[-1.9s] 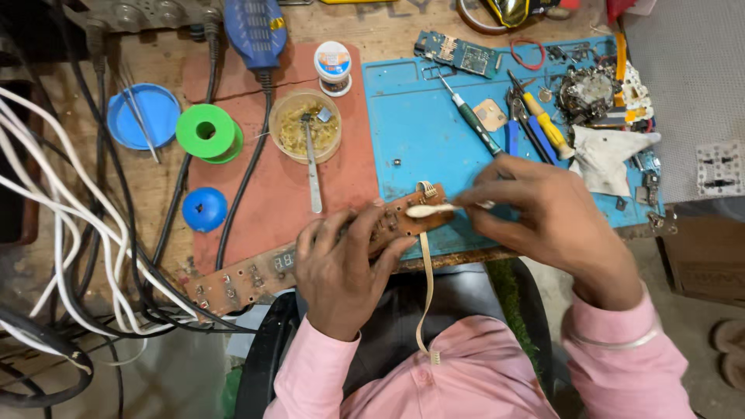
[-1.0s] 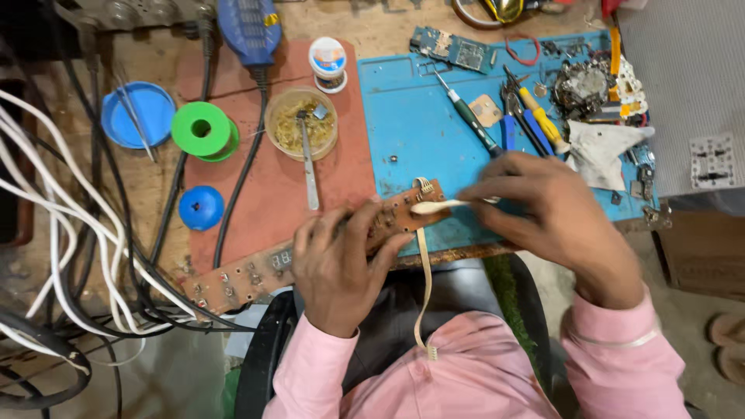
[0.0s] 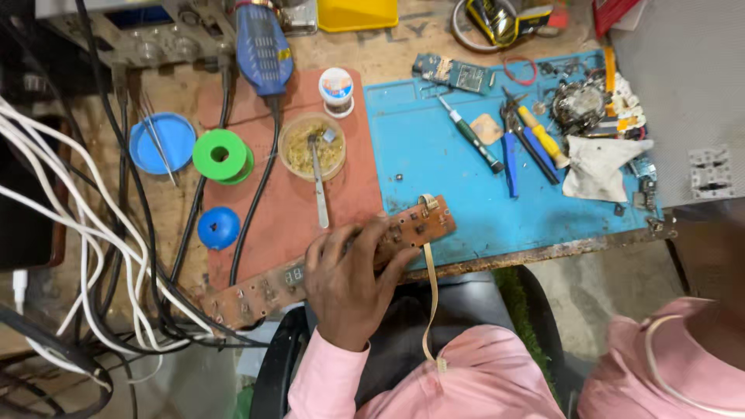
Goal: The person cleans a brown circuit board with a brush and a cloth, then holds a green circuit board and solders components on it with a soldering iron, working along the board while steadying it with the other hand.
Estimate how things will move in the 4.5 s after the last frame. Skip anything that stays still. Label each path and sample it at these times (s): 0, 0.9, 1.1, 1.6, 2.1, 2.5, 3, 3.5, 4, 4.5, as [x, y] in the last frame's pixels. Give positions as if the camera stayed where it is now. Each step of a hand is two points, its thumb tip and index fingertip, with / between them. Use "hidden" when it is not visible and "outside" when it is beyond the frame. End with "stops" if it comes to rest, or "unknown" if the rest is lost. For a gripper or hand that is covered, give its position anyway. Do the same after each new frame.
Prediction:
white toothbrush: [449, 232] [454, 234] [445, 230] [596, 178] [458, 155] stops
stained white cloth: [601, 166] [601, 166] [601, 166] [601, 166] [601, 166] [612, 167] [452, 206] [460, 207] [426, 190] [551, 136]
left hand: [411, 252]/[381, 220] [411, 256]/[378, 224] [407, 255]/[379, 225] [410, 254]/[379, 224] [412, 256]/[379, 228] [412, 254]/[382, 235] [412, 253]/[384, 239] [417, 254]/[389, 237] [412, 254]/[386, 246] [414, 256]/[394, 226]
right hand: outside [464, 257]/[454, 231] [480, 236]/[472, 220] [594, 188]/[598, 178] [605, 165]/[627, 150] [598, 181]/[612, 167] [429, 251]/[423, 227] [456, 245]/[443, 219] [425, 217]/[417, 202] [584, 147]/[602, 113]

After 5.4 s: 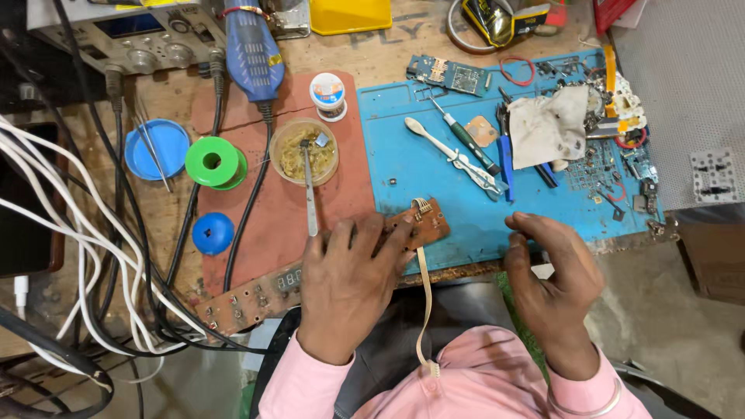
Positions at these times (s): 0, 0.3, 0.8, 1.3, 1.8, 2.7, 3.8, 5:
long circuit board, brown front and green back: [314, 270] [314, 270] [316, 267] [317, 266] [319, 263] [380, 265] [356, 268] [377, 390]
left hand: [405, 256]/[406, 215] [404, 253]/[405, 214] [403, 249]/[406, 210] [408, 247]/[406, 212] [410, 247]/[412, 203] [411, 242]/[419, 247] [417, 264]/[429, 241] outside
right hand: [518, 234]/[522, 215] [518, 236]/[522, 217] [513, 239]/[517, 219] [502, 245]/[504, 227] [502, 254]/[505, 236] [464, 241]/[464, 208] [484, 250]/[490, 212] [514, 372]/[536, 353]

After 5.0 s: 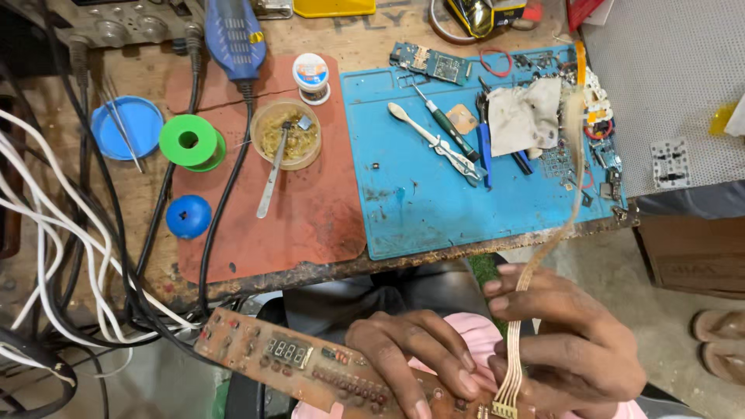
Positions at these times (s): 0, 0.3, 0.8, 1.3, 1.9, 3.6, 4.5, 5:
long circuit board, brown front and green back: [355, 377] [353, 303] [368, 265] [347, 319] [317, 251] [327, 247] [323, 256] [316, 243]
dark grey soldering iron: hidden hidden hidden hidden hidden hidden [528, 241] [453, 237]
left hand: [374, 407]/[419, 404] [390, 291]/[411, 273] [410, 259]/[413, 239] [413, 303]/[428, 266] [397, 230]/[410, 217] [394, 212]/[413, 201] [397, 353]/[407, 317] [277, 185]/[269, 154]
right hand: [488, 356]/[509, 336] [495, 244]/[480, 248] [463, 239]/[470, 202] [478, 279]/[483, 265] [439, 219]/[441, 162] unknown

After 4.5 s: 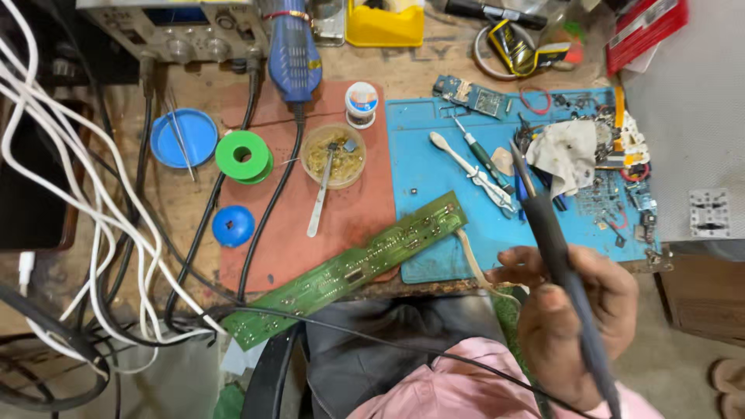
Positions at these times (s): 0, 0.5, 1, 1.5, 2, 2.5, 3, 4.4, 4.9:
long circuit board, brown front and green back: [349, 270] [344, 256] [342, 262] [342, 261] [340, 260] [339, 262] [339, 261] [336, 269] [336, 269]
dark grey soldering iron: [562, 274] [481, 261] [474, 263] [474, 262] [474, 263] [472, 261] [471, 262] [537, 305] [537, 306]
flat metal tweezers: [322, 192] [313, 179] [281, 172] [287, 170] [281, 171] [282, 172] [277, 173] [384, 255] [382, 256]
left hand: [418, 373]/[428, 338] [315, 198]/[310, 169] [275, 170]/[283, 171] [282, 166]/[285, 165] [274, 163]/[276, 162] [278, 163]/[282, 161] [268, 163]/[274, 160] [380, 261]/[378, 247] [376, 262]/[375, 249]
right hand: [558, 294]/[584, 242] [448, 232]/[461, 206] [445, 236]/[456, 213] [444, 234]/[456, 211] [443, 234]/[455, 211] [442, 233]/[454, 212] [442, 233]/[452, 211] [469, 249]/[474, 238] [467, 250]/[473, 239]

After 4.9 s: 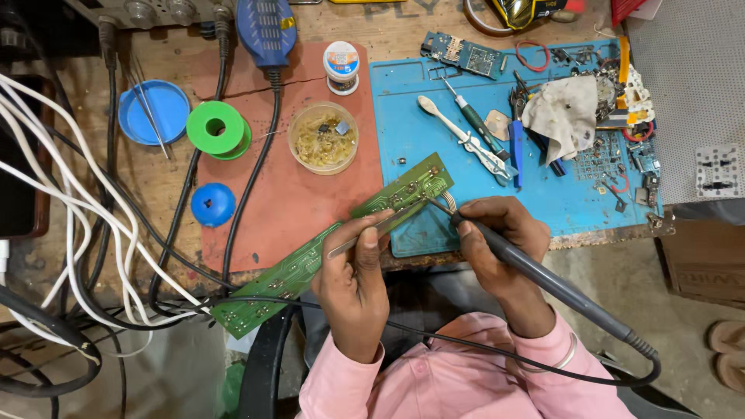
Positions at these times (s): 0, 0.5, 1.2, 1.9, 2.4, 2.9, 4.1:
dark grey soldering iron: [539, 275] [531, 268] [536, 271] [516, 285] stops
right hand: [467, 221]/[472, 209] [468, 222]/[484, 202] [462, 218]/[471, 215] [448, 234]/[466, 218] stops

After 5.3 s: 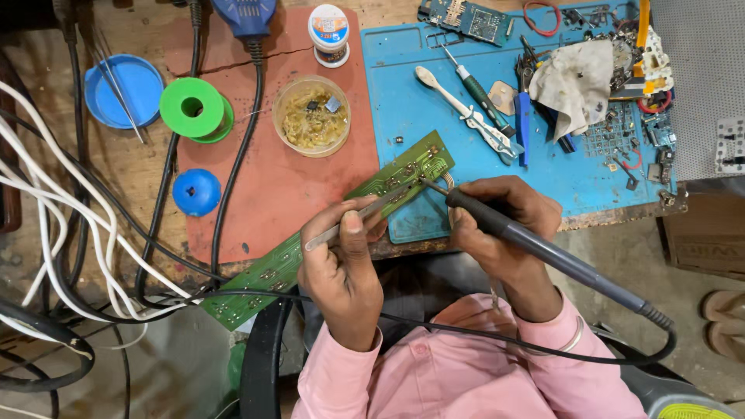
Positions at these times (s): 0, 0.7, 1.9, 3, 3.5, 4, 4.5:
dark grey soldering iron: [539, 248] [551, 240] [521, 272] [528, 265] [551, 243] stops

